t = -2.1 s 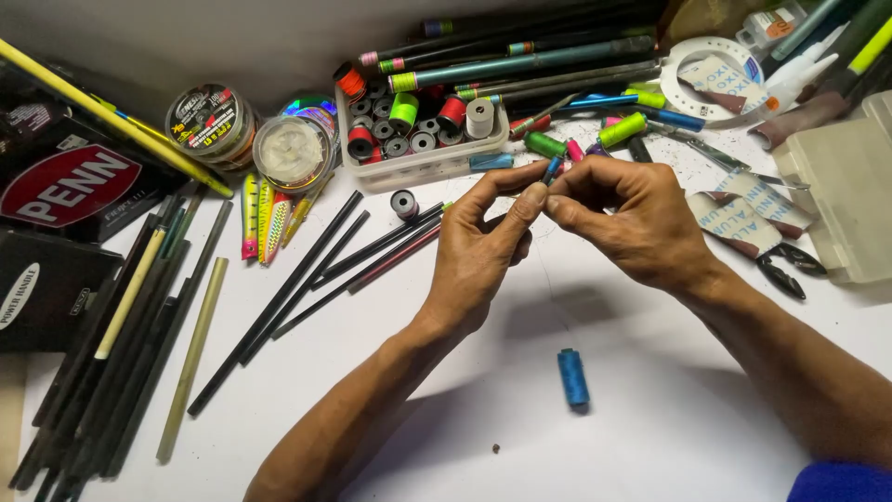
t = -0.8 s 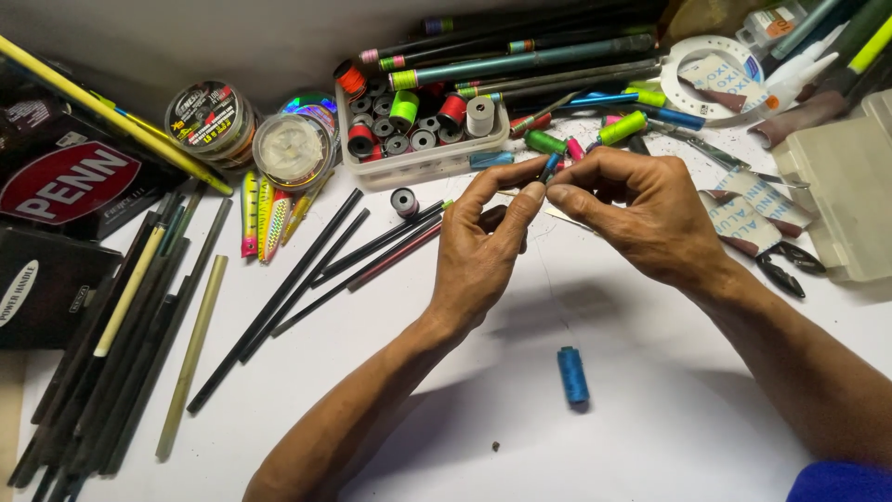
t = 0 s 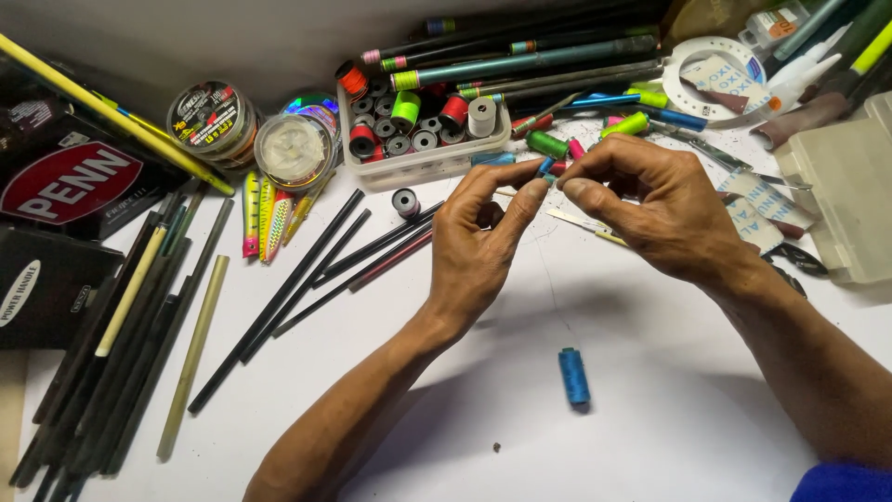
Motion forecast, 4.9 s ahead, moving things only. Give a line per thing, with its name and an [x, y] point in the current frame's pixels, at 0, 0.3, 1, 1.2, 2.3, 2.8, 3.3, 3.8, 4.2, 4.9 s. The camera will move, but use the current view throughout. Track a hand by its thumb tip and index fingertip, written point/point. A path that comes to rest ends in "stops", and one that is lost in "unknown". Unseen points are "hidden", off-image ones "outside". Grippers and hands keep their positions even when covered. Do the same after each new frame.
thin black rod with blue thread-wrapped tip: [539, 174] [542, 175] [544, 176] [545, 176] [516, 212] [517, 213] [519, 217] [518, 219] [521, 220] [550, 199]
left hand: [540, 187]/[544, 166] [540, 187]/[548, 164] [544, 189]/[549, 170] [544, 190]/[551, 168] [546, 198]/[551, 182] [547, 201]/[549, 186] [546, 204]/[545, 200] [548, 207]/[542, 204] [556, 211]/[549, 208] [562, 206]/[569, 187]
right hand: [567, 187]/[564, 189] [553, 213]/[550, 211] [560, 213]/[556, 211] [573, 182]/[560, 181] [575, 173]/[587, 195] [590, 167]/[595, 186] [580, 165]/[569, 181] [587, 170]/[581, 180] [592, 171]/[595, 175] [593, 147]/[580, 166]

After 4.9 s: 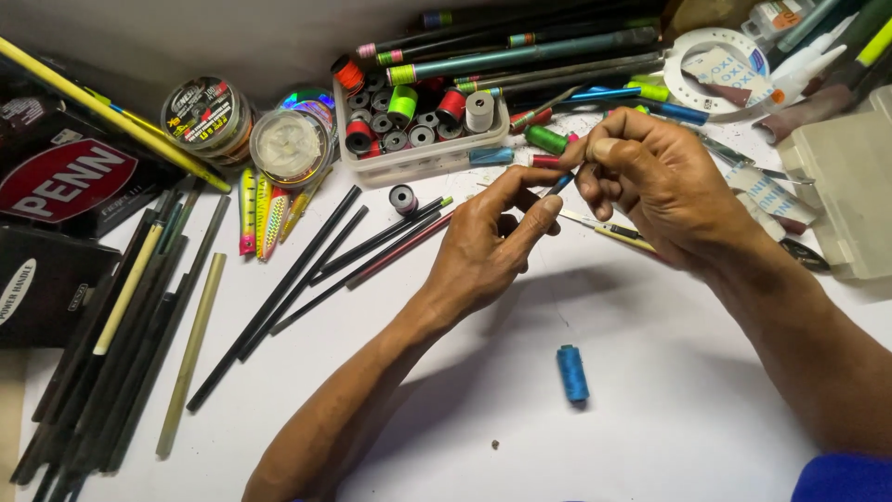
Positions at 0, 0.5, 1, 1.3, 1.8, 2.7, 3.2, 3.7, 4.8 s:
thin black rod with blue thread-wrapped tip: [546, 195] [518, 227] [515, 230] [526, 204] [519, 228] [541, 188] [546, 184] stops
left hand: [559, 202]/[565, 182] [556, 219]/[571, 196] [552, 226]/[566, 207] [550, 206]/[563, 178] [534, 188]/[562, 180] [546, 192]/[562, 177] [552, 199]/[559, 182] [542, 193]/[562, 191] [540, 187]/[566, 176]
right hand: [591, 142]/[577, 161] [582, 161]/[588, 179] [574, 169]/[585, 181] [587, 137]/[586, 158] [567, 165]/[570, 144] [557, 175]/[558, 150] [553, 177]/[561, 158] [559, 176]/[557, 153] [557, 172]/[566, 162]

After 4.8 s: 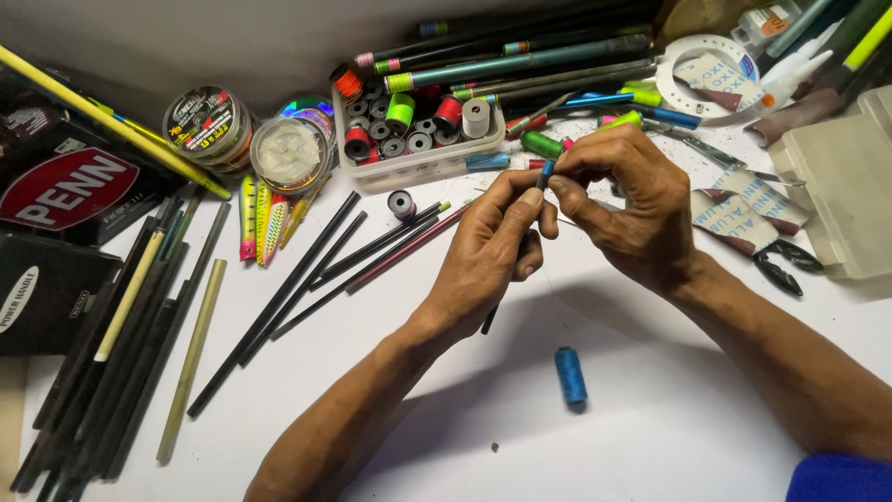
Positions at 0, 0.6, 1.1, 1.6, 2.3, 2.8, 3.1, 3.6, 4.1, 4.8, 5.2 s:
thin black rod with blue thread-wrapped tip: [539, 185] [539, 185] [540, 185] [539, 187] [540, 184] [543, 186] [540, 181] [539, 182] [550, 191] [547, 188] [520, 242]
left hand: [537, 193]/[563, 181] [542, 195]/[555, 180] [544, 196]/[555, 179] [547, 199]/[551, 177] [546, 197]/[548, 175] [549, 201]/[550, 174] [538, 193]/[544, 174] [543, 195]/[544, 176] [552, 203]/[558, 187] [550, 199]/[553, 187] [534, 192]/[546, 185]
right hand: [554, 178]/[562, 168] [554, 180]/[561, 166] [557, 183]/[566, 163] [555, 186]/[564, 165] [558, 186]/[570, 158] [558, 185]/[560, 171] [554, 188]/[573, 163] [558, 179]/[557, 151] [566, 178]/[564, 164] [566, 173]/[559, 160] [573, 166]/[563, 142]

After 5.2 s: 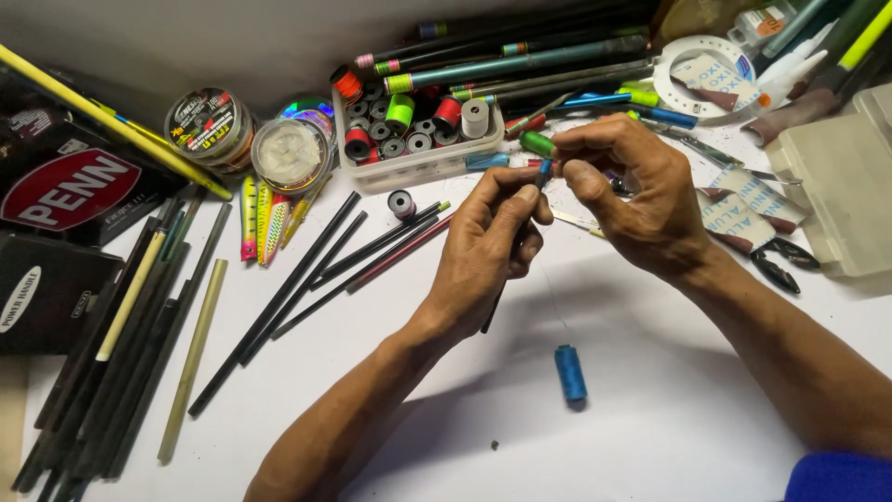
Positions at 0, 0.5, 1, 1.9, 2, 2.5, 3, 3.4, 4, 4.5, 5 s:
thin black rod with blue thread-wrapped tip: [519, 240] [549, 198] [534, 190] [504, 165] [504, 166] [493, 169] [493, 170] [513, 202] [494, 210] [486, 196] [503, 213]
yellow craft knife: [588, 229] [588, 229] [588, 229] [607, 209] [601, 210] [559, 196] [551, 191] [569, 147] [582, 198] [556, 163] [546, 169]
left hand: [532, 190]/[544, 184] [546, 199]/[522, 189] [547, 196]/[535, 189] [501, 171]/[502, 176] [500, 173]/[501, 176] [511, 182]/[506, 183] [516, 185]/[510, 184] [530, 204]/[523, 203] [530, 187]/[538, 179] [520, 179]/[526, 195] [539, 195]/[537, 213]
right hand: [571, 164]/[560, 141] [558, 178]/[543, 179] [596, 131]/[599, 145] [582, 198]/[599, 203] [578, 174]/[587, 174] [548, 204]/[560, 193] [549, 202]/[560, 196] [575, 164]/[582, 164] [539, 207]/[548, 205] [580, 167]/[573, 157] [558, 178]/[556, 161]

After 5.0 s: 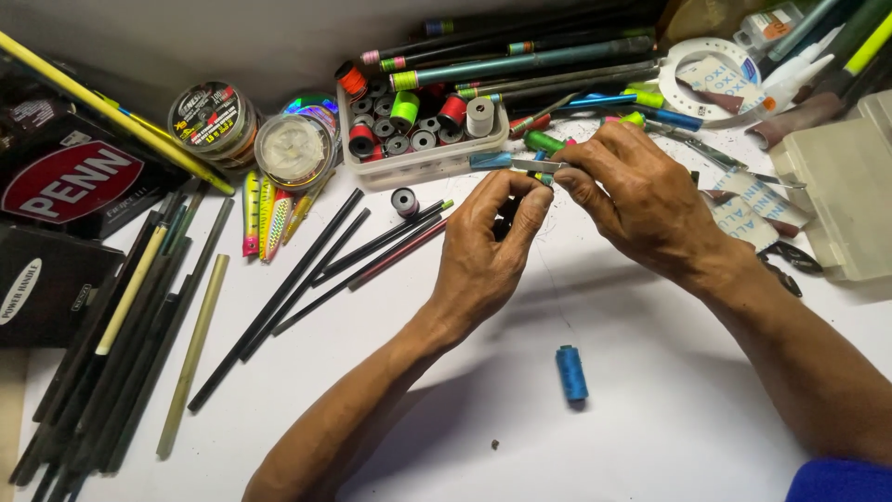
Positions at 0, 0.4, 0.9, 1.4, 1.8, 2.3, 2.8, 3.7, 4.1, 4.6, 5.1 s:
thin black rod with blue thread-wrapped tip: [509, 212] [520, 180] [525, 176] [540, 181] [542, 183] [542, 185] [539, 182] [514, 234] [505, 222] [513, 171] [506, 159]
yellow craft knife: [552, 169] [615, 110] [597, 160] [625, 201] stops
black lighter: [636, 189] [636, 189] [636, 189] [636, 189] [636, 189] [636, 189] [636, 189] [636, 189] [636, 189] [642, 189] [644, 166]
left hand: [545, 194]/[542, 212] [548, 202]/[534, 211] [530, 184]/[543, 134] [545, 193]/[559, 146] [548, 194]/[560, 148] [548, 197]/[555, 147] [541, 194]/[554, 150] [528, 186]/[552, 187] [514, 180]/[537, 179] [508, 182]/[530, 180] [498, 177]/[525, 179]
right hand: [563, 178]/[561, 160] [615, 124]/[620, 105] [605, 164]/[612, 141] [553, 181]/[560, 162] [550, 183]/[560, 169] [550, 184]/[556, 174] [557, 175]/[550, 152] [600, 132]/[587, 136] [654, 137]/[663, 125] [656, 177]/[669, 171] [646, 177]/[641, 160]

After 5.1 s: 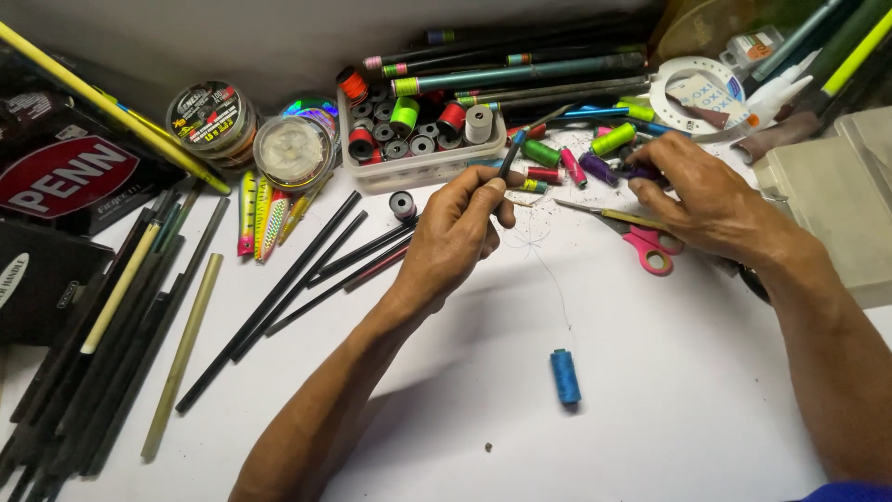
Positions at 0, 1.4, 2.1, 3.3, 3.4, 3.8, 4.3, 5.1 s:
thin black rod with blue thread-wrapped tip: [506, 165] [527, 175] [524, 178] [520, 182] [517, 183] [514, 176] [524, 176] [505, 236]
black lighter: [641, 173] [558, 182] [562, 179] [560, 181] [559, 181] [559, 183] [578, 170] [601, 189]
left hand: [498, 182]/[523, 185] [513, 194]/[531, 204] [514, 193]/[517, 204] [509, 197]/[514, 193] [509, 199]/[512, 192] [504, 190]/[512, 197] [503, 189]/[532, 176] [510, 189]/[537, 172]
right hand: [638, 186]/[633, 170] [557, 154]/[533, 191] [565, 151]/[540, 187] [564, 150]/[539, 190] [564, 150]/[539, 190] [558, 155]/[537, 192] [593, 124]/[541, 150] [534, 174]/[544, 162]

